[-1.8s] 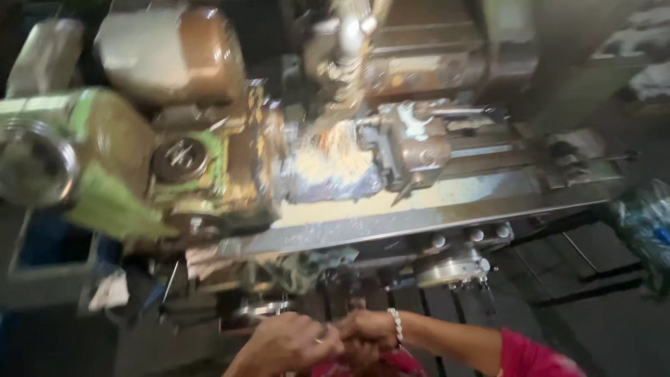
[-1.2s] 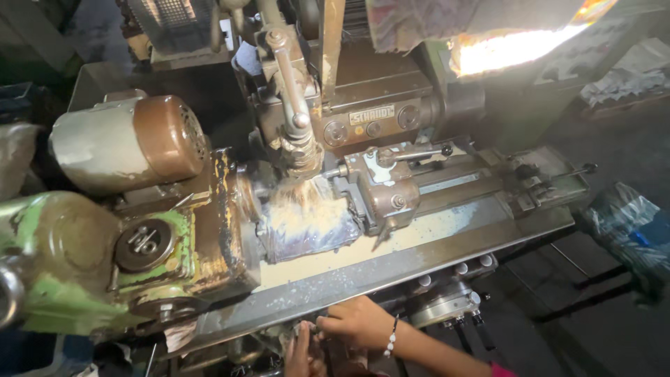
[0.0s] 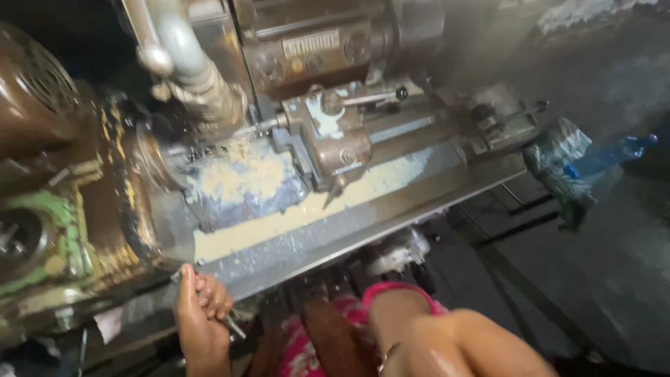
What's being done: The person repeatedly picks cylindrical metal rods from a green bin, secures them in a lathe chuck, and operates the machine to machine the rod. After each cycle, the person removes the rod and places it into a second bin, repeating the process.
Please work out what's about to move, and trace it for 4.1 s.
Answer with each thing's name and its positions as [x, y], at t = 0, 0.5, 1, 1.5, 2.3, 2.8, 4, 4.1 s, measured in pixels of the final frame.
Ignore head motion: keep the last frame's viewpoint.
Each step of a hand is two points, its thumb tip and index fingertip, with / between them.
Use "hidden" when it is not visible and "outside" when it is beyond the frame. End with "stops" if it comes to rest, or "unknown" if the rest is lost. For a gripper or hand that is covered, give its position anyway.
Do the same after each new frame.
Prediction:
steel rod: [218, 311] [216, 323] [218, 270] [257, 156] [237, 146] [229, 143] [229, 138] [228, 137]
metal drive dog collar: [192, 153] [192, 153] [192, 153] [192, 153] [210, 167] [202, 166] stops
metal drive dog collar: [188, 272] [182, 287] [184, 246] [227, 151] [210, 149] [202, 146] stops
left hand: [180, 270]/[197, 288] [175, 283]/[193, 300] [196, 244]/[200, 250] [237, 135]/[237, 134] [216, 140]/[214, 140] [206, 138]/[204, 140] stops

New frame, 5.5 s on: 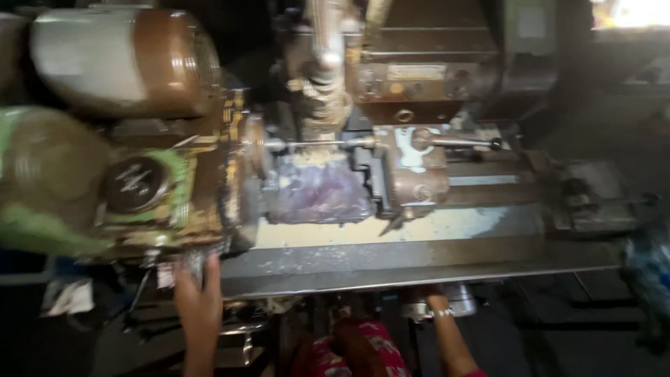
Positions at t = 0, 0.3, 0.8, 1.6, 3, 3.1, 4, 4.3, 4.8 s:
metal drive dog collar: [196, 262] [224, 355] outside outside hidden hidden outside outside outside
small metal key wrench: hidden hidden [265, 361] hidden hidden hidden [279, 362] outside outside
left hand: [218, 260]/[202, 258] [241, 339]/[233, 336] [252, 365]/outside outside outside outside outside outside/[256, 373] outside/[269, 373]
right hand: [400, 267]/[404, 260] [302, 307]/[303, 313] [266, 350]/[264, 366] outside [352, 329]/[352, 326] [353, 334]/[354, 331] [275, 368]/[278, 360] outside outside

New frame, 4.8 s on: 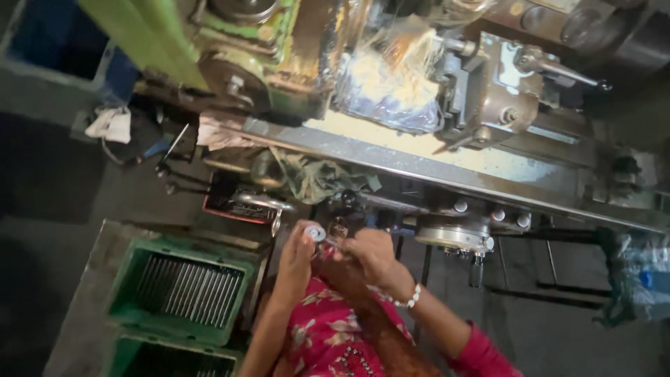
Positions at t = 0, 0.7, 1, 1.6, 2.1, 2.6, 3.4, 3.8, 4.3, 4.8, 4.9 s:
steel rod: [314, 238] [335, 196] [344, 176] [371, 156] [407, 100] [423, 161] [434, 146] [433, 149] [440, 136] [446, 127] [451, 124]
metal drive dog collar: [315, 234] [371, 233] [354, 161] [376, 139] [411, 95] [421, 115] [448, 99] [448, 105] [459, 98] [461, 101] [464, 99]
small metal key wrench: [337, 243] [381, 193] [398, 175] [405, 156] [449, 123] [478, 113] [469, 122] [482, 122] [491, 116] stops
left hand: [308, 235]/[319, 232] [369, 239]/[370, 214] [360, 164]/[361, 167] [394, 151]/[390, 158] [432, 85]/[427, 81] [424, 105]/[414, 139] [452, 94]/[448, 121] [451, 97]/[446, 127] [479, 107]/[465, 118] [485, 115]/[467, 117] [488, 113]/[471, 114]
right hand: [332, 255]/[340, 246] [376, 218]/[372, 238] [406, 178]/[401, 179] [404, 156]/[417, 155] [445, 120]/[423, 145] [479, 127]/[490, 114] [470, 130]/[480, 120] [481, 135]/[499, 121] [485, 134]/[512, 129] [490, 132]/[512, 126] [486, 130]/[510, 123]

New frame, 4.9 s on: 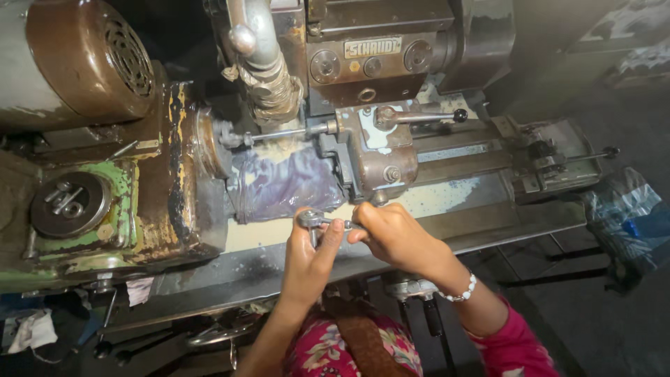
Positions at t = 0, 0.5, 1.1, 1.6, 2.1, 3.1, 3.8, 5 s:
steel rod: [277, 135] [277, 135] [277, 135] [277, 135] [279, 153] [275, 145] [274, 171] outside
steel rod: [313, 243] [324, 266] [321, 210] [294, 143] [275, 146] [275, 136] stops
metal drive dog collar: [310, 219] [305, 237] [321, 197] [269, 142] [251, 141] stops
metal drive dog collar: [248, 139] [248, 139] [248, 139] [248, 139] [246, 156] [250, 162] [245, 160] outside
small metal key wrench: [350, 225] [356, 234] [365, 208] hidden hidden hidden hidden hidden
left hand: [338, 225]/[327, 225] [333, 240]/[326, 253] [341, 201]/[332, 219] [275, 123]/[274, 122] [255, 129]/[253, 128] [247, 130]/[255, 126] [253, 139]/[255, 145] outside
right hand: [347, 236]/[365, 223] [358, 243]/[367, 229] [368, 202]/[372, 217] [442, 123]/[451, 117] [446, 124]/[451, 119] [444, 130]/[451, 121] [399, 270]/[402, 263] [243, 364]/outside

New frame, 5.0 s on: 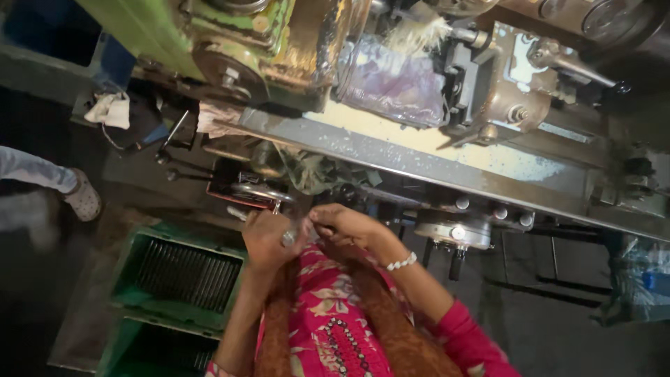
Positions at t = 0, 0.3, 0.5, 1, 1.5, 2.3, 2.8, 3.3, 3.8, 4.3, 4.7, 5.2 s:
steel rod: [256, 223] [242, 228] [232, 202] [214, 264] hidden hidden hidden hidden hidden hidden hidden hidden
steel rod: hidden hidden hidden hidden hidden [208, 351] [215, 313] [224, 266] [303, 241] [322, 242] [304, 278] [313, 244]
metal drive dog collar: [289, 238] [279, 234] [275, 217] hidden hidden hidden hidden [305, 240] [304, 235] [324, 248] [355, 278] [363, 254]
small metal key wrench: hidden hidden hidden hidden hidden hidden hidden [335, 235] [328, 239] [347, 259] [351, 248] [357, 234]
left hand: [304, 220]/[289, 231] [287, 213]/[278, 227] [274, 201]/[279, 213] [224, 255]/[221, 248] [227, 269]/[206, 264] [215, 340]/[217, 341] [213, 341]/[212, 338] [217, 271]/[225, 264] [296, 237]/[314, 237] [323, 245]/[329, 234] [352, 284]/[353, 257] [355, 259]/[352, 250]
right hand: [313, 210]/[312, 224] [295, 225]/[296, 236] [287, 213]/[297, 213] [370, 224]/[372, 222] [379, 238]/[381, 233] [387, 245]/[388, 240] [398, 256]/[397, 248] [331, 238]/[331, 230] [329, 247]/[329, 245] [343, 271]/[351, 260] [365, 245]/[360, 261] [360, 238]/[361, 249]

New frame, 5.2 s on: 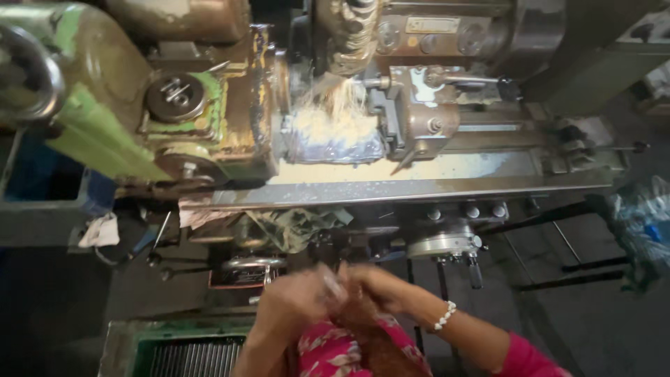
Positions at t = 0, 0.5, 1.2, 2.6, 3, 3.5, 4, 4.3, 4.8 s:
steel rod: hidden hidden [354, 61] [347, 109] [343, 102] [340, 101] [335, 95] stops
steel rod: [288, 293] [302, 265] [328, 201] [340, 111] [335, 101] [334, 99] [334, 95] stops
metal drive dog collar: hidden hidden [327, 63] [322, 86] [313, 108] [311, 106] stops
metal drive dog collar: [332, 285] [305, 258] [325, 190] [311, 100] [313, 94] [310, 94] [307, 91] stops
small metal key wrench: [328, 271] [331, 257] [369, 184] hidden hidden hidden hidden hidden hidden
tailstock lever with black knob: [472, 81] [472, 81] [472, 81] [464, 85] [462, 84] [462, 85] [463, 84] [462, 87] [458, 98]
left hand: [333, 295]/[328, 287] [314, 256]/[316, 259] [343, 191]/[346, 203] [327, 78]/[330, 81] [318, 89]/[318, 88] [315, 88]/[313, 88] [308, 82]/[311, 82] stops
right hand: [345, 278]/[348, 288] [339, 269]/[332, 255] [359, 184]/[385, 185] [488, 87]/[489, 88] [482, 87]/[489, 83] [480, 88]/[489, 83] [483, 86]/[489, 82] [483, 91]/[488, 90] [480, 109]/[483, 109]

